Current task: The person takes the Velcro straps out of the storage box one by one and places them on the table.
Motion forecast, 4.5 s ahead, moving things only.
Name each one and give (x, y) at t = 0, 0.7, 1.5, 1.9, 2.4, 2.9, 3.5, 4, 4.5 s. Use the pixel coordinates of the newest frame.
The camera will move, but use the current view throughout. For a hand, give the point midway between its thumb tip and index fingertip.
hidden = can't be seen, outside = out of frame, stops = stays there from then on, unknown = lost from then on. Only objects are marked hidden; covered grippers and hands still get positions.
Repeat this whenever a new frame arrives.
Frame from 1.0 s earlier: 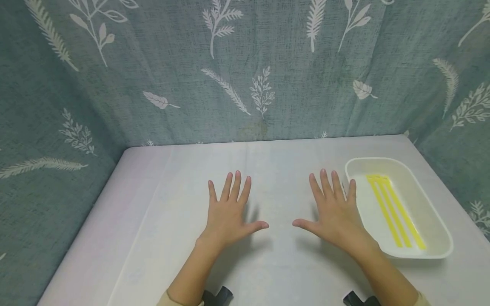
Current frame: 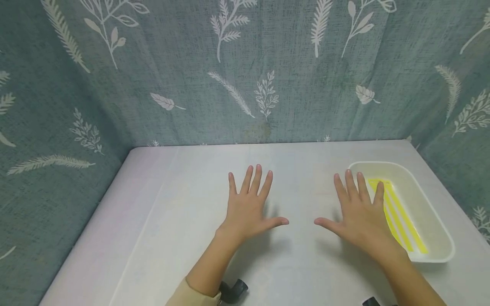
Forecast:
white plastic storage box: (400, 212) (400, 212) (400, 212) (400, 212) (400, 212) (400, 212) (400, 212) (395, 211) (391, 208)
right hand: (319, 196) (342, 199) (371, 207) (381, 210) (398, 214) (420, 216) (424, 223) (425, 228) (422, 225)

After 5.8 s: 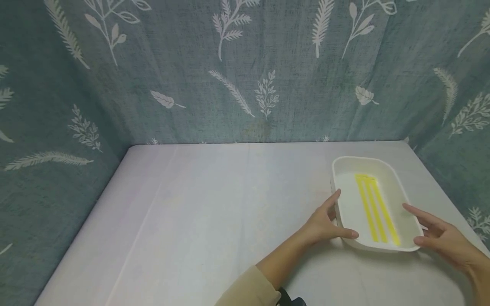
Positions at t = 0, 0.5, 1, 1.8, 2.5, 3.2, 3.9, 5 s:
white plastic storage box: (376, 204) (367, 203) (358, 202) (348, 200) (337, 199) (328, 200) (315, 201) (298, 204)
yellow Velcro strap: (366, 208) (358, 207) (350, 206) (341, 204) (331, 203) (323, 203) (313, 205) (297, 207)
yellow Velcro strap: (374, 209) (367, 208) (359, 207) (349, 205) (340, 204) (331, 204) (321, 206) (305, 207)
left hand: (341, 210) (333, 210) (324, 209) (313, 207) (303, 207) (293, 207) (281, 209) (263, 212)
right hand: (396, 217) (387, 218) (379, 215) (368, 213) (357, 212) (346, 213) (335, 215) (318, 218)

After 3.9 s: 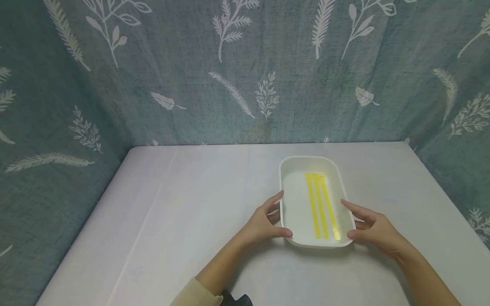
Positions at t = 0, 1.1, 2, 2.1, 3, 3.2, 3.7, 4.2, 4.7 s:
white plastic storage box: (315, 202) (298, 205) (294, 205) stops
yellow Velcro strap: (313, 206) (298, 208) (293, 208) stops
yellow Velcro strap: (321, 207) (305, 208) (301, 209) stops
left hand: (281, 210) (263, 213) (255, 210) (255, 209) (264, 179) (268, 169) (282, 168) (288, 173) (285, 181)
right hand: (335, 216) (318, 219) (313, 219) stops

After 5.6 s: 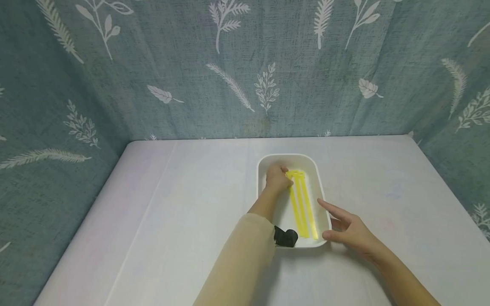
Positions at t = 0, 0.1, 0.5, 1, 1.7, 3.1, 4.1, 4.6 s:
yellow Velcro strap: (294, 205) (294, 204) (286, 201) (289, 198) (284, 187) (248, 188) (237, 200) (236, 198)
left hand: (283, 177) (283, 176) (280, 170) (284, 168) (279, 156) (246, 155) (234, 169) (233, 169)

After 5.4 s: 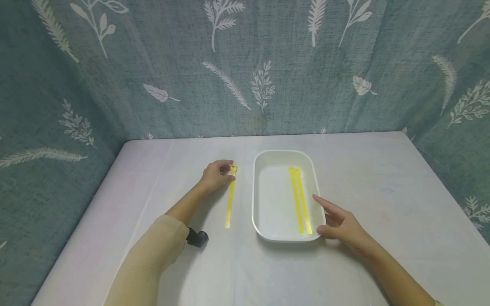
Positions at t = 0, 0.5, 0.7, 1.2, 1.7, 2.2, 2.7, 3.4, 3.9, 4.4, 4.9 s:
left hand: (228, 169) (228, 170) (227, 169) (229, 164) (237, 149) (246, 137) (262, 134) (288, 146) (293, 158) (287, 168) (285, 175)

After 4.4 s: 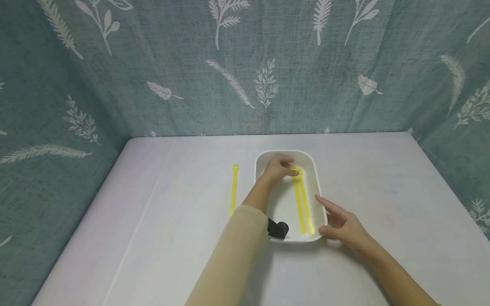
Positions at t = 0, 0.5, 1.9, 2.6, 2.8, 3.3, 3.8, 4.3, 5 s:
yellow Velcro strap: (299, 201) (299, 201) (297, 194) (291, 193) (294, 192) (295, 188) (291, 183) (291, 174) (285, 166)
left hand: (290, 167) (288, 174) (282, 169) (286, 167) (287, 165) (288, 160) (287, 157) (287, 150) (282, 143)

